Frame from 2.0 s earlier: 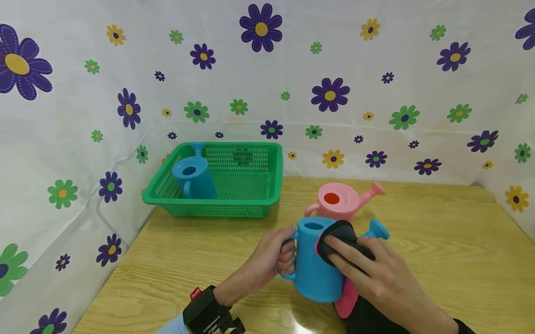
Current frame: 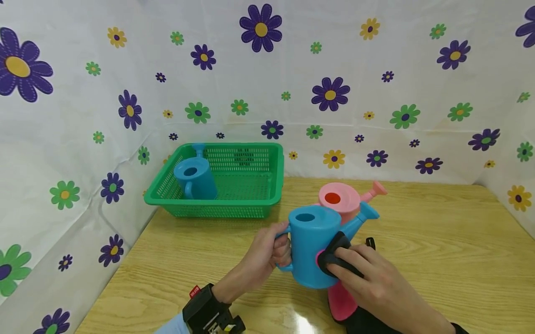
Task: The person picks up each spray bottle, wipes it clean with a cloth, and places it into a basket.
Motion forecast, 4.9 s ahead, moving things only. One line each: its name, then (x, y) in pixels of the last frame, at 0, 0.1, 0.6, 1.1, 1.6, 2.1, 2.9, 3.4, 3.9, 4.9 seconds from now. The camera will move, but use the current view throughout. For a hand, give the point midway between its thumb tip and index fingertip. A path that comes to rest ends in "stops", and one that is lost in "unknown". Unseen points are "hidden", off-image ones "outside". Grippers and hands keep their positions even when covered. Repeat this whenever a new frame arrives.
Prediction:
blue plastic watering can: (314, 248) (313, 246) (307, 234) (305, 232) (313, 243) (313, 243) (300, 228) (305, 236) (312, 245) (315, 252)
black and pink cloth: (353, 287) (353, 287) (367, 285) (372, 283) (368, 277) (364, 276) (357, 279) (359, 278) (362, 277) (374, 273)
left hand: (271, 232) (269, 231) (261, 224) (260, 225) (267, 228) (269, 235) (254, 220) (260, 225) (266, 231) (270, 236)
right hand: (320, 269) (319, 271) (316, 280) (325, 274) (343, 248) (332, 236) (329, 256) (331, 251) (335, 248) (349, 236)

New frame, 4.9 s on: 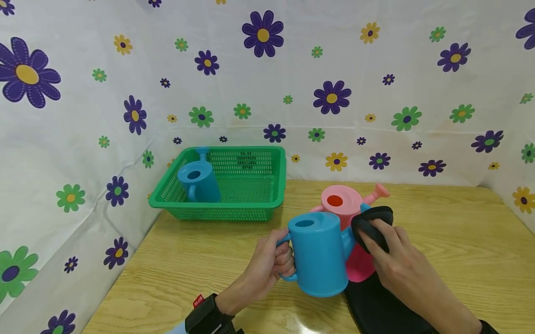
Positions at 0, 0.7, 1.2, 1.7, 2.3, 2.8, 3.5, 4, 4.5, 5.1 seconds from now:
blue plastic watering can: (318, 254) (316, 253) (314, 253) (316, 252) (314, 240) (306, 225) stops
black and pink cloth: (377, 275) (382, 268) (381, 269) (374, 273) (369, 275) (357, 276) (352, 280) (359, 282) (360, 282) (355, 285)
left hand: (272, 237) (269, 236) (267, 237) (268, 236) (265, 232) stops
right hand: (352, 238) (364, 226) (358, 228) (345, 239) (339, 248) (339, 244) (328, 257) (319, 271) (322, 271) (327, 252)

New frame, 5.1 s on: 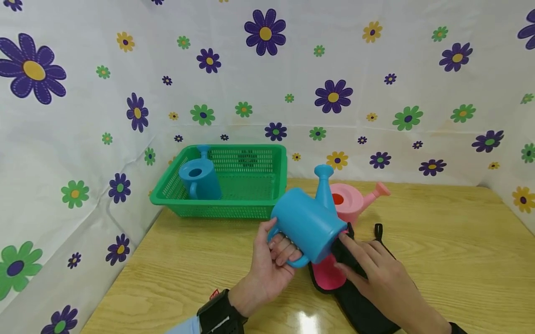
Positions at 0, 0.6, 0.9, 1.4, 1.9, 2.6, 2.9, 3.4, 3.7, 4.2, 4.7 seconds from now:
black and pink cloth: (355, 283) (363, 283) (363, 281) (351, 274) (360, 272) (364, 274) (358, 276) (368, 280) (367, 281) stops
right hand: (328, 250) (314, 269) (315, 266) (328, 247) (342, 237) (344, 238) (334, 249) (321, 267) (320, 269) (319, 268) (327, 259)

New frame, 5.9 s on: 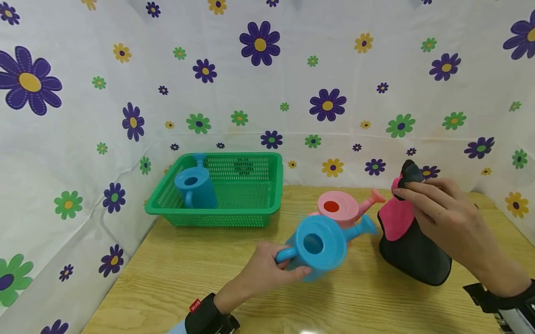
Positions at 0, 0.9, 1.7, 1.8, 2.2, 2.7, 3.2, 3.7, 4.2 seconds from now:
blue plastic watering can: (318, 248) (313, 257) (311, 244) (312, 246) (318, 259) (316, 260) (313, 255) (311, 246) (316, 256)
black and pink cloth: (410, 229) (370, 258) (370, 269) (371, 270) (374, 272) (371, 276) (373, 282) (374, 284) (387, 280)
left hand: (283, 262) (290, 271) (284, 263) (285, 265) (292, 276) (292, 278) (289, 274) (286, 267) (288, 278)
right hand: (385, 199) (310, 258) (320, 268) (321, 265) (322, 247) (320, 242) (323, 248) (325, 264) (355, 256)

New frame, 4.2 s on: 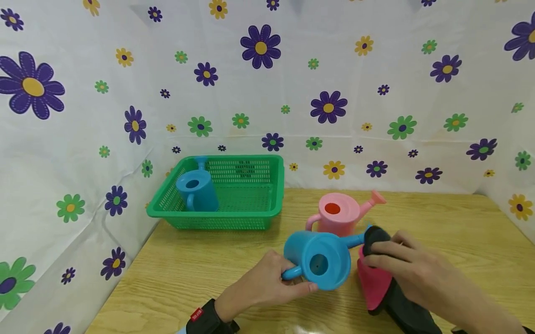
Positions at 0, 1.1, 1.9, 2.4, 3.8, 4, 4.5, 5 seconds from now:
blue plastic watering can: (318, 259) (341, 289) (342, 293) (331, 275) (337, 285) (339, 289) (333, 283) (331, 280)
black and pink cloth: (390, 283) (385, 265) (379, 263) (375, 271) (378, 264) (381, 268) (382, 271) (367, 266)
left hand: (289, 281) (302, 308) (302, 310) (298, 298) (297, 306) (298, 310) (294, 306) (292, 302)
right hand: (357, 259) (317, 252) (315, 268) (318, 304) (319, 263) (324, 256) (327, 258) (319, 278)

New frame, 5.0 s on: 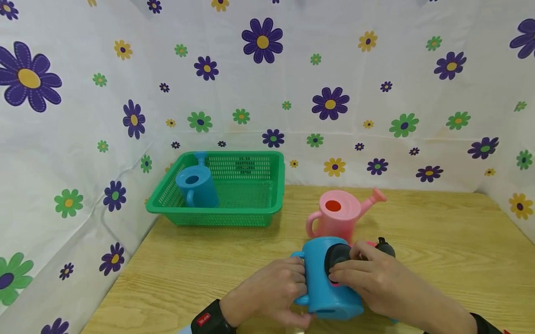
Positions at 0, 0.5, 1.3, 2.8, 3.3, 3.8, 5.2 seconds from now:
blue plastic watering can: (331, 277) (323, 265) (323, 267) (336, 288) (328, 272) (323, 268) (329, 277)
black and pink cloth: (369, 264) (369, 265) (365, 264) (385, 270) (376, 267) (364, 266) (375, 267)
left hand: (292, 299) (289, 290) (288, 292) (295, 311) (289, 296) (285, 292) (287, 303)
right hand: (320, 276) (321, 301) (325, 290) (343, 246) (341, 269) (341, 297) (340, 257)

